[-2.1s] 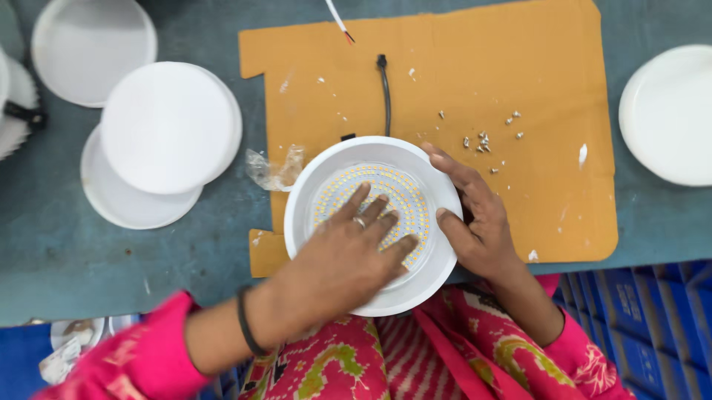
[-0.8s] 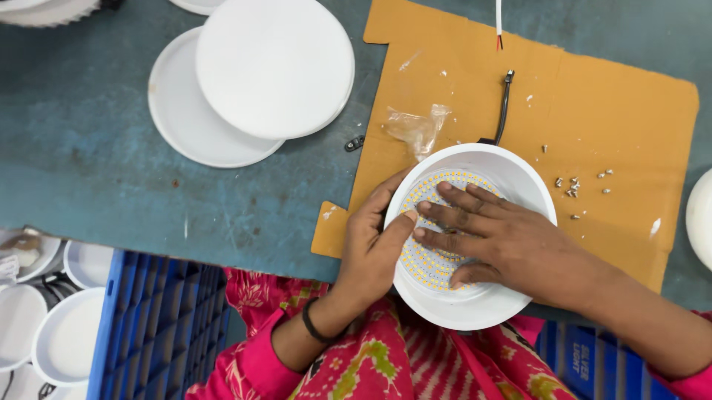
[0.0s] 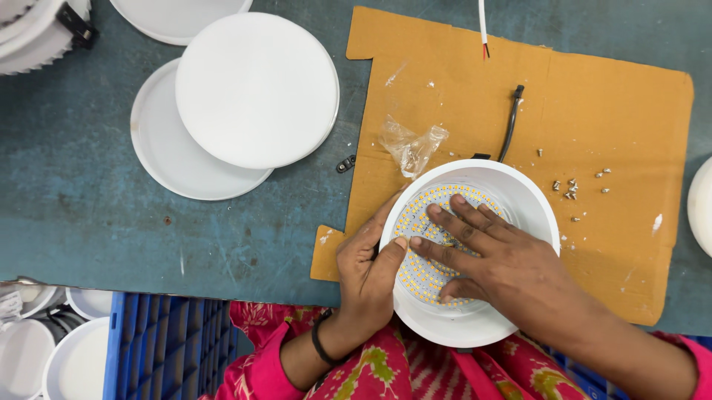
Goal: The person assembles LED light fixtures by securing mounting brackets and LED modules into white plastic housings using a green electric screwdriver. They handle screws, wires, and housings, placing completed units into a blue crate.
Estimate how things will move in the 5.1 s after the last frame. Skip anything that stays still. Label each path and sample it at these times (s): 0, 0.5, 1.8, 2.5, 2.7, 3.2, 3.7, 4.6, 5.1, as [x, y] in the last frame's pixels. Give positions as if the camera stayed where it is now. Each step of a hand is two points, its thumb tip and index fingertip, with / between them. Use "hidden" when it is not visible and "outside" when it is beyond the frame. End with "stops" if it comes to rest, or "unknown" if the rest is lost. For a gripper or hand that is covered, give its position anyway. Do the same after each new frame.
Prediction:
white round light housing with black cable: [469, 252] [468, 255] [461, 257] [459, 257] [459, 258] [456, 257] [459, 256] [453, 258] [450, 258]
left hand: [399, 240]/[406, 194] [396, 242]/[402, 197] [389, 245]/[389, 201] [387, 245]/[387, 202] [387, 245]/[386, 202] [384, 245]/[384, 203] [387, 243]/[388, 202] [381, 246]/[382, 205] [378, 245]/[377, 206]
right hand: [446, 299]/[415, 243] [438, 298]/[418, 238] [422, 289]/[423, 227] [408, 281]/[425, 220] [404, 280]/[425, 216] [400, 272]/[426, 211] [449, 300]/[406, 262] [428, 300]/[408, 254] [421, 301]/[404, 247]

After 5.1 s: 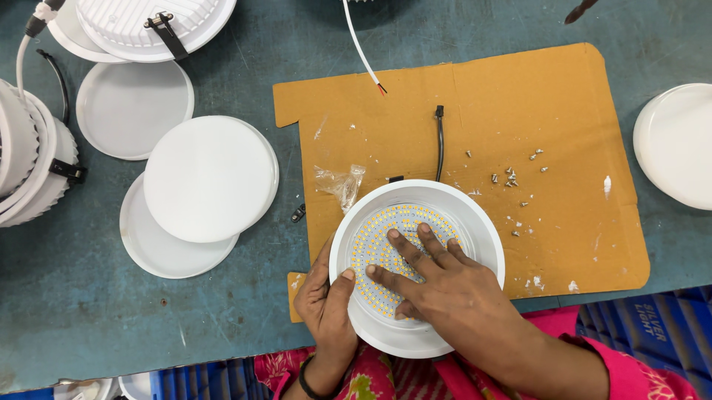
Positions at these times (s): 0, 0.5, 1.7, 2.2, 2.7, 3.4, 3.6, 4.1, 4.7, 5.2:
left hand: [347, 273]/[340, 238] [346, 274]/[338, 238] [345, 273]/[337, 237] [346, 274]/[337, 237] [347, 275]/[337, 238] [346, 280]/[334, 241] [346, 269]/[337, 234] [481, 174]/[508, 164] [461, 177]/[473, 169] [400, 256]/[408, 232]
right hand: [401, 316]/[369, 269] [395, 315]/[369, 264] [380, 304]/[368, 251] [378, 303]/[371, 249] [376, 304]/[369, 249] [386, 312]/[369, 250] [384, 307]/[366, 246] [484, 364]/[489, 357] [571, 262]/[570, 251] [511, 252]/[529, 197]

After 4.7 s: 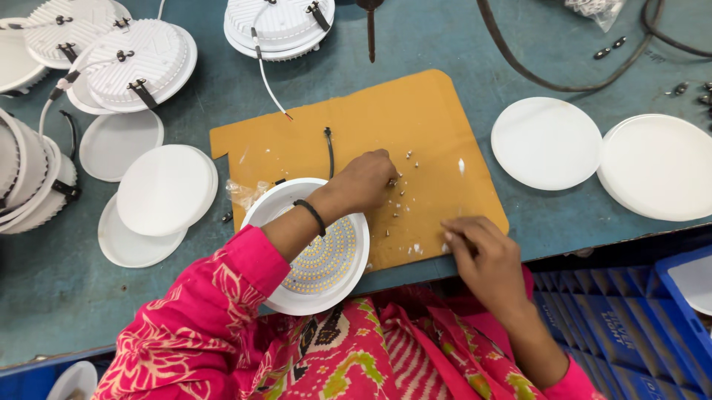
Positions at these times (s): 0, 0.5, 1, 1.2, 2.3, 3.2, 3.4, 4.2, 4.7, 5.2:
green electric screwdriver: [370, 22] [370, 22] [370, 22] [370, 22] [370, 22] [380, 19] outside [417, 11] [451, 64] [324, 80]
left hand: [377, 185]/[388, 179] [289, 230]/[289, 209] [269, 255]/[257, 231] [277, 257]/[270, 233] [314, 194]/[336, 197] [322, 206]/[324, 198] [330, 209]/[328, 210] [367, 178]/[367, 177] [389, 166]/[392, 167] [324, 202]/[325, 197]
right hand: [451, 240]/[448, 231] [406, 238]/[413, 191] [402, 195]/[379, 175] [417, 197]/[394, 180] [321, 216]/[298, 193] [490, 5]/outside outside unknown

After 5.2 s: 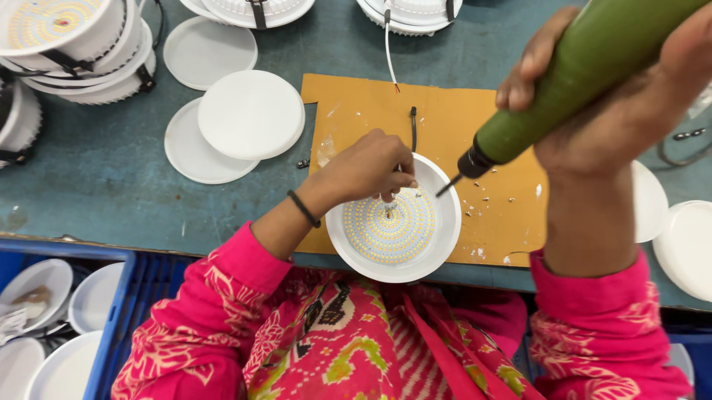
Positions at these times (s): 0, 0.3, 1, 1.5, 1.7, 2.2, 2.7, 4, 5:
green electric screwdriver: [578, 72] [612, 91] [601, 110] [570, 86] [552, 74] [530, 75] [519, 64] [505, 57] [500, 66]
left hand: [408, 185]/[406, 180] [400, 194]/[410, 185] [419, 218]/[396, 196] [404, 208]/[408, 189] [409, 213]/[410, 189] [404, 210]/[404, 177] [404, 215]/[406, 187] [404, 225]/[399, 197] [404, 228]/[402, 199]
right hand: [687, 63]/[583, 37] outside/[600, 68] outside/[594, 80] [625, 131]/[540, 65] [583, 112]/[515, 58] [570, 102]/[501, 61] [557, 80]/[492, 52] [524, 87]/[473, 55] [521, 89]/[473, 58]

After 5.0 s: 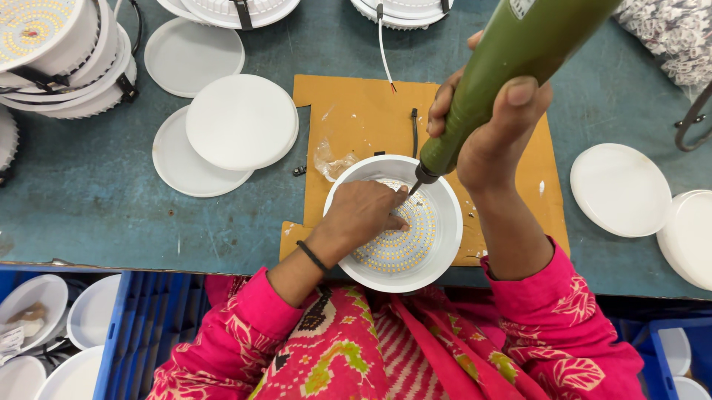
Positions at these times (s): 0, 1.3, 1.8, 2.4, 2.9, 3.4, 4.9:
green electric screwdriver: [506, 64] [582, 123] [603, 141] [548, 113] hidden hidden hidden
left hand: [405, 227]/[402, 197] [386, 201]/[389, 201] [416, 192]/[412, 199] [333, 172]/[324, 170] [349, 196]/[344, 167] [348, 208]/[337, 176] [351, 214]/[334, 184]
right hand: [530, 90]/[474, 54] [661, 122]/[587, 92] [653, 127]/[633, 83] [534, 114]/[573, 54] [406, 265]/[368, 247] [407, 271]/[362, 245] [418, 261]/[368, 247]

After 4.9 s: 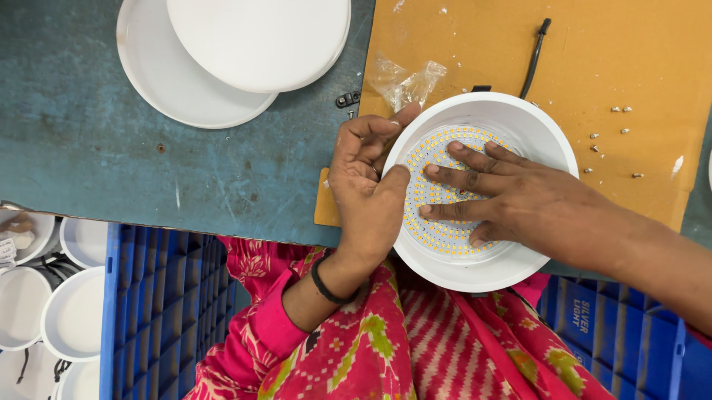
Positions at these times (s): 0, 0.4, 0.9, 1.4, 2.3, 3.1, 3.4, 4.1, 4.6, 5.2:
round LED board with yellow dots: [463, 189] [462, 190] [461, 190] [462, 193] [461, 193] [457, 195] [461, 194] [458, 197] [455, 199] [452, 201]
left hand: [404, 169]/[389, 127] [406, 167]/[388, 128] [407, 168]/[386, 128] [406, 168]/[385, 130] [406, 170]/[384, 134] [404, 168]/[383, 131] [405, 166]/[389, 128] [403, 168]/[387, 137] [404, 169]/[383, 140] [402, 173]/[380, 142]
right hand: [481, 238]/[422, 215] [471, 243]/[418, 209] [460, 247]/[415, 205] [451, 248]/[415, 196] [440, 238]/[417, 182] [423, 233]/[425, 174] [494, 243]/[442, 214] [469, 255]/[420, 211] [457, 257]/[417, 203] [442, 254]/[420, 195]

